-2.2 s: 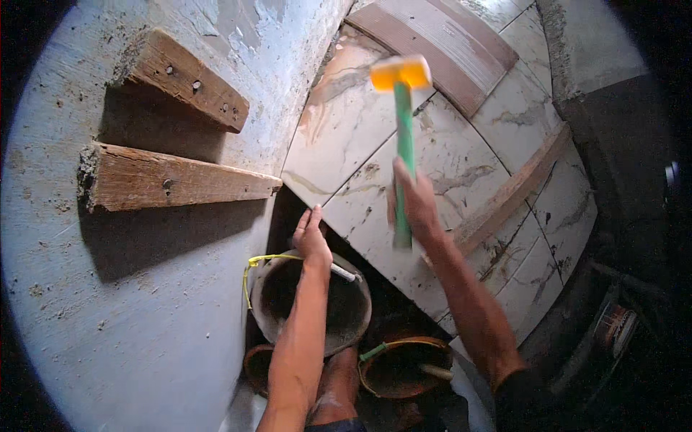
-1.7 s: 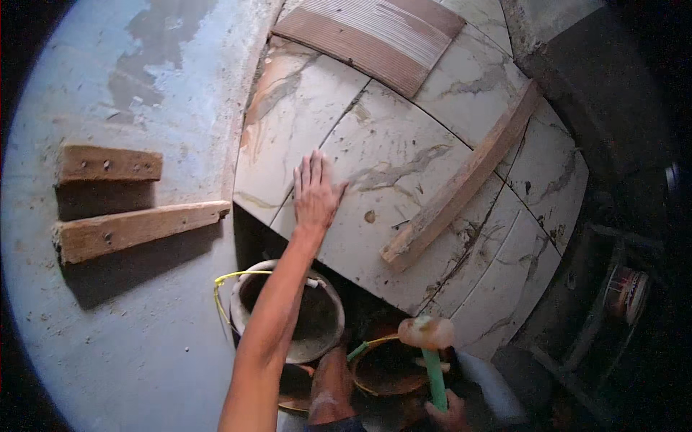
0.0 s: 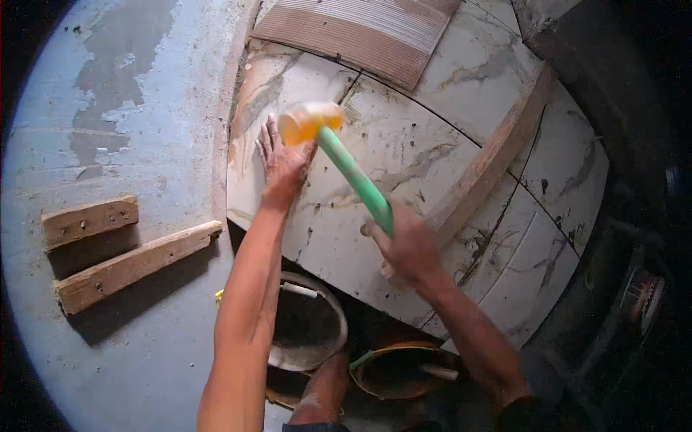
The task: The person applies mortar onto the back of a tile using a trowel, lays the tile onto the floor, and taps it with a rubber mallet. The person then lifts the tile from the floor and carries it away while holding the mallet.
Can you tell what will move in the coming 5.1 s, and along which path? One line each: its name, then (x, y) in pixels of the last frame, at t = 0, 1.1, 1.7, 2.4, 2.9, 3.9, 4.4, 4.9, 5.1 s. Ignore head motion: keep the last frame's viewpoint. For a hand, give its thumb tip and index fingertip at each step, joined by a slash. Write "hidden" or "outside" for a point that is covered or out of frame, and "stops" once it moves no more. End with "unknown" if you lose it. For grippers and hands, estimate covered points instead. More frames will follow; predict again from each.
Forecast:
rubber mallet with orange head and green handle: (348, 167) (326, 106) (325, 107) (449, 399) (464, 411) (468, 414) (460, 400) (459, 393) (451, 386)
left hand: (314, 146)/(288, 121) (317, 139)/(289, 116) (317, 139)/(288, 115) (317, 172)/(295, 149) (365, 319)/(371, 330) (399, 304)/(396, 301) (404, 301)/(401, 298) (404, 304)/(403, 303) (385, 299)/(380, 299)
right hand: (380, 235)/(395, 215) (348, 149)/(361, 135) (350, 148)/(361, 134) (437, 422)/(446, 419) outside/(458, 429) outside (457, 422)/(462, 418) (454, 417)/(462, 410) (449, 409)/(460, 398)

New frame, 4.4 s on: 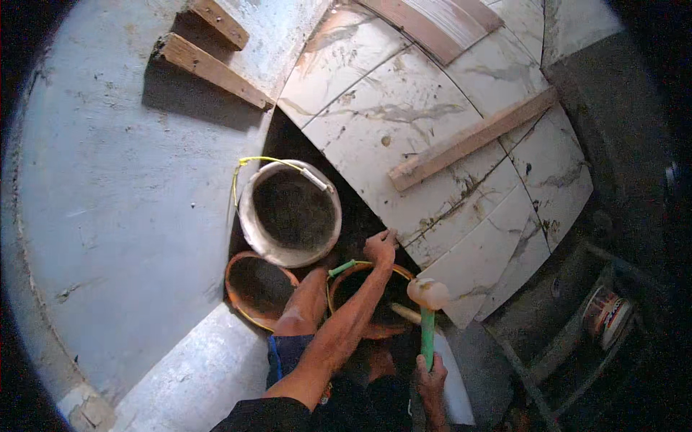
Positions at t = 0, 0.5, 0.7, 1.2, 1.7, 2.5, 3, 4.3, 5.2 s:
rubber mallet with orange head and green handle: (428, 333) (428, 324) (425, 308) (338, 195) (330, 188) (401, 282) (394, 276) (455, 362) (466, 355)
left hand: (393, 229)/(390, 230) (394, 229)/(392, 232) (378, 220)/(373, 223) (386, 219)/(386, 218) (388, 221)/(389, 219) (375, 201)/(379, 200) (374, 197)/(378, 197) (405, 234)/(406, 232) (403, 233)/(404, 235)
right hand: (422, 356)/(426, 358) (420, 348)/(428, 346) (419, 333)/(430, 326) (357, 224)/(366, 207) (348, 218)/(357, 199) (410, 312)/(424, 297) (398, 303)/(411, 289) (459, 364)/(452, 363) (471, 356)/(464, 356)

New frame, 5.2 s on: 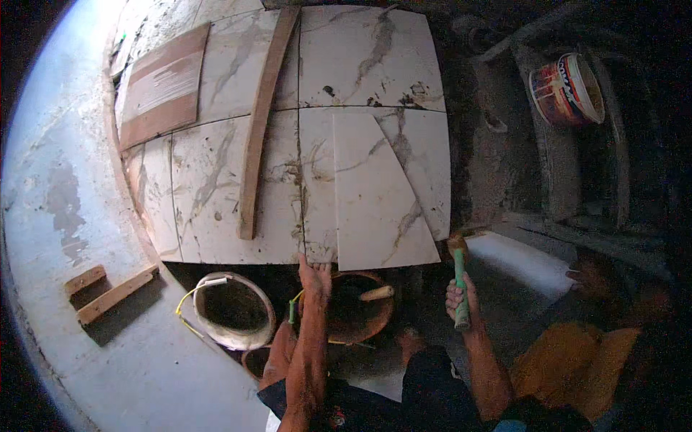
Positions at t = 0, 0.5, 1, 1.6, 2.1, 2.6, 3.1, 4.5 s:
rubber mallet with orange head and green handle: (460, 279) (460, 277) (463, 278) (466, 278) (463, 275) (472, 277) (480, 295) (309, 359)
left hand: (298, 253)/(310, 247) (298, 252)/(309, 245) (305, 254)/(321, 252) (306, 249)/(327, 249) (306, 249)/(328, 250) (310, 258)/(321, 261) (277, 378)/(247, 364) (308, 346)/(314, 349)
right hand: (467, 273)/(457, 283) (467, 270)/(456, 279) (468, 275)/(457, 284) (471, 273)/(461, 283) (469, 271)/(460, 280) (475, 276)/(465, 285) (470, 315)/(472, 313) (433, 233)/(439, 236)

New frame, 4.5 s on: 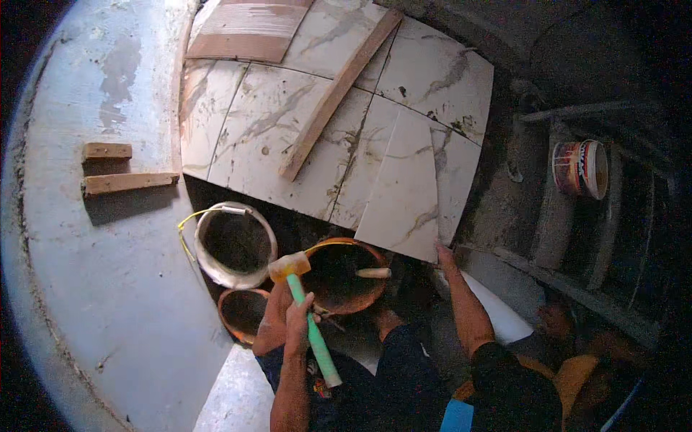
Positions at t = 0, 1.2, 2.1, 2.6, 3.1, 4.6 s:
rubber mallet with orange head and green handle: (305, 308) (284, 286) (275, 269) (280, 277) (288, 293) (456, 361)
angle-cut white marble-pattern tile: (404, 194) (362, 80) (357, 75) stops
left hand: (310, 294)/(312, 300) (295, 277)/(297, 281) (287, 262)/(291, 268) (291, 270)/(294, 276) (289, 271)/(311, 278) (291, 425)/(294, 408)
right hand: (434, 242)/(436, 247) (371, 124)/(369, 126) (362, 117)/(366, 121) (370, 126)/(376, 140) (351, 322)/(348, 313) (581, 306)/(566, 294)

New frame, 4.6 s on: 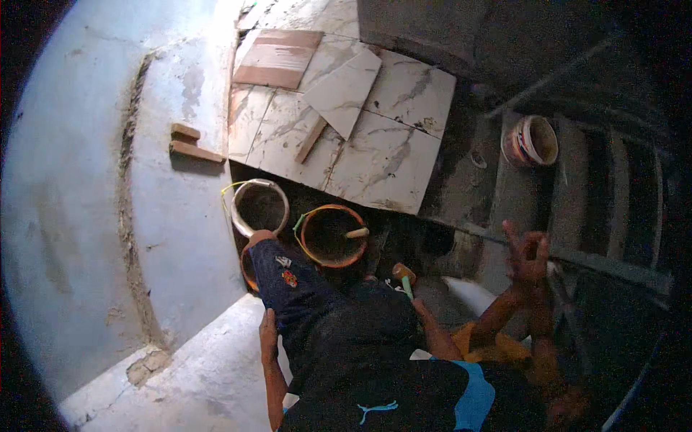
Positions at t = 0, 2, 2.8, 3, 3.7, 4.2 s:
rubber mallet with orange head and green handle: (408, 289) (402, 246) (310, 287) (305, 293) (334, 254) (278, 330)
left hand: (270, 310)/(277, 307) (336, 345)/(345, 344) (294, 280)/(306, 275) (291, 284)/(301, 282) (307, 274)/(313, 271) (266, 316)/(273, 321)
right hand: (526, 249)/(507, 237) (403, 259)/(413, 257) (313, 305)/(311, 298) (310, 309)/(316, 301) (340, 271)/(347, 267) (337, 230)/(340, 238)

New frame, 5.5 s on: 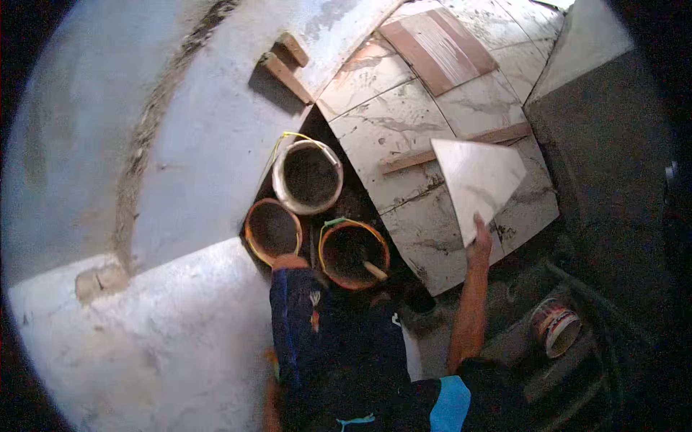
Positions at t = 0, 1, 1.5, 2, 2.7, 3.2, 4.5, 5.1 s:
rubber mallet with orange head and green handle: (272, 367) (258, 305) (203, 154) outside outside hidden hidden hidden
angle-cut white marble-pattern tile: (478, 181) (464, 283) (488, 262) (536, 276) (596, 128) outside outside hidden
left hand: (284, 369)/(277, 368) (262, 304)/(252, 295) (203, 158)/(197, 163) outside outside unknown
right hand: (477, 215)/(472, 210) (470, 316)/(473, 316) (486, 336)/(490, 336) (492, 391)/(500, 383) (614, 210)/(609, 219) outside/(562, 1) (575, 9)/(575, 17) unknown

